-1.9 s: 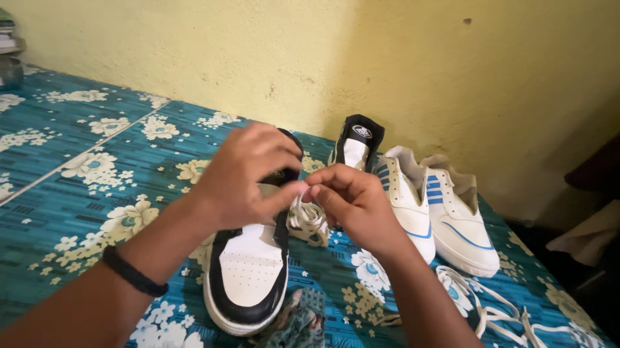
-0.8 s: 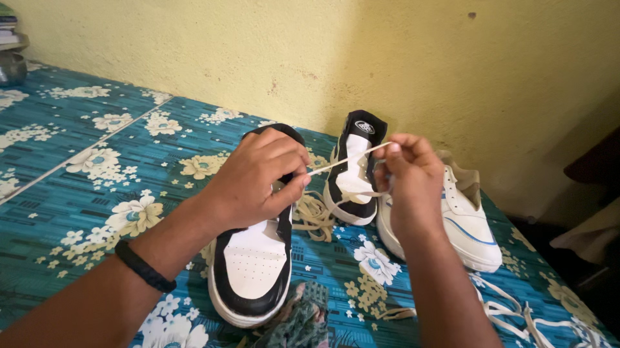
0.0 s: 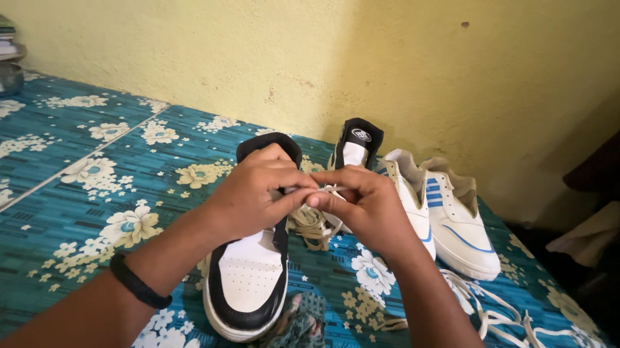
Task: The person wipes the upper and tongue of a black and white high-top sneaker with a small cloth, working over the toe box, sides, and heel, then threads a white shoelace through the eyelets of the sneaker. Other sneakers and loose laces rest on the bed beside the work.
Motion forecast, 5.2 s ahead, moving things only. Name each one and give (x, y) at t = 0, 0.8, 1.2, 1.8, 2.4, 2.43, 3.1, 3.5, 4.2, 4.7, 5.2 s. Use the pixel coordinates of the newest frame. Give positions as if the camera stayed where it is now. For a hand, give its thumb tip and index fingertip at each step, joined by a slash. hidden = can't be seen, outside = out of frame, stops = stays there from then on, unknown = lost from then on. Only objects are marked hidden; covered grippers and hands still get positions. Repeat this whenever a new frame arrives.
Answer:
black and white high-top sneaker: (253, 241) (253, 241) (253, 241) (253, 241) (253, 241) (253, 241) (269, 214) (271, 213) stops
white shoelace: (316, 211) (326, 199) (307, 213) (327, 218) (307, 222) (304, 218) (300, 237) (308, 226) (308, 216) (313, 218) (316, 224)
left hand: (310, 196)/(310, 188) (296, 172)/(292, 167) (308, 182)/(308, 179) (311, 205)/(318, 180) (283, 219)/(265, 191) (276, 227)/(261, 200) (282, 227)/(278, 209) (276, 224)/(281, 210) (282, 231)/(281, 220) (285, 230)/(282, 219) (291, 232)/(287, 218)
right hand: (311, 203)/(314, 182) (430, 160)/(439, 165) (326, 188)/(318, 176) (363, 209)/(361, 195) (308, 211)/(301, 221) (310, 207)/(303, 218) (302, 278)/(296, 287) (325, 214)/(336, 220) (314, 218)/(307, 205) (329, 202)/(319, 201) (312, 209)/(313, 204)

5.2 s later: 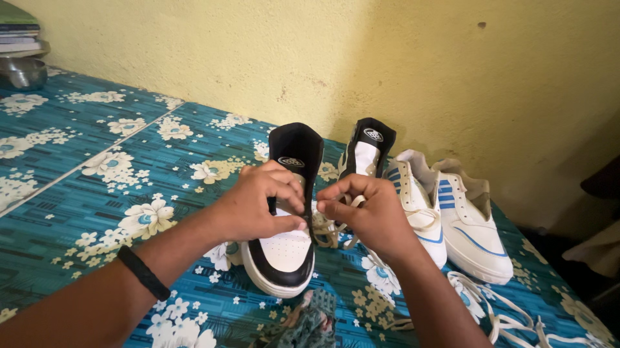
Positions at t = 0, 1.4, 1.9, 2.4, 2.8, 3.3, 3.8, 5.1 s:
white shoelace: (325, 222) (329, 223) (333, 234) (334, 236) (342, 239) (366, 206) (327, 207) (366, 203)
left hand: (301, 229)/(298, 216) (302, 229)/(299, 219) (301, 229)/(298, 221) (302, 226)/(299, 219) (303, 225)/(301, 217) (306, 227)/(298, 221) (272, 157)/(266, 160) (269, 223)/(281, 210)
right hand: (322, 207)/(324, 203) (326, 211)/(332, 207) (317, 218)/(325, 214) (318, 217)/(326, 210) (318, 216)/(324, 213) (310, 224)/(312, 200) (313, 223)/(319, 213) (296, 217)/(291, 209)

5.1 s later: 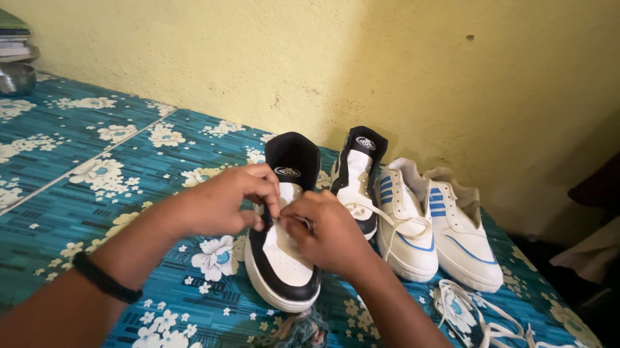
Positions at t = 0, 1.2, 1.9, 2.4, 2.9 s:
left hand: (261, 231)/(273, 218) (272, 223)/(280, 217) (274, 228)/(284, 212) (270, 237)/(270, 228) (269, 222)/(270, 217)
right hand: (289, 224)/(284, 217) (286, 234)/(291, 227) (287, 236)/(287, 226) (286, 234)/(287, 222) (292, 239)/(297, 223)

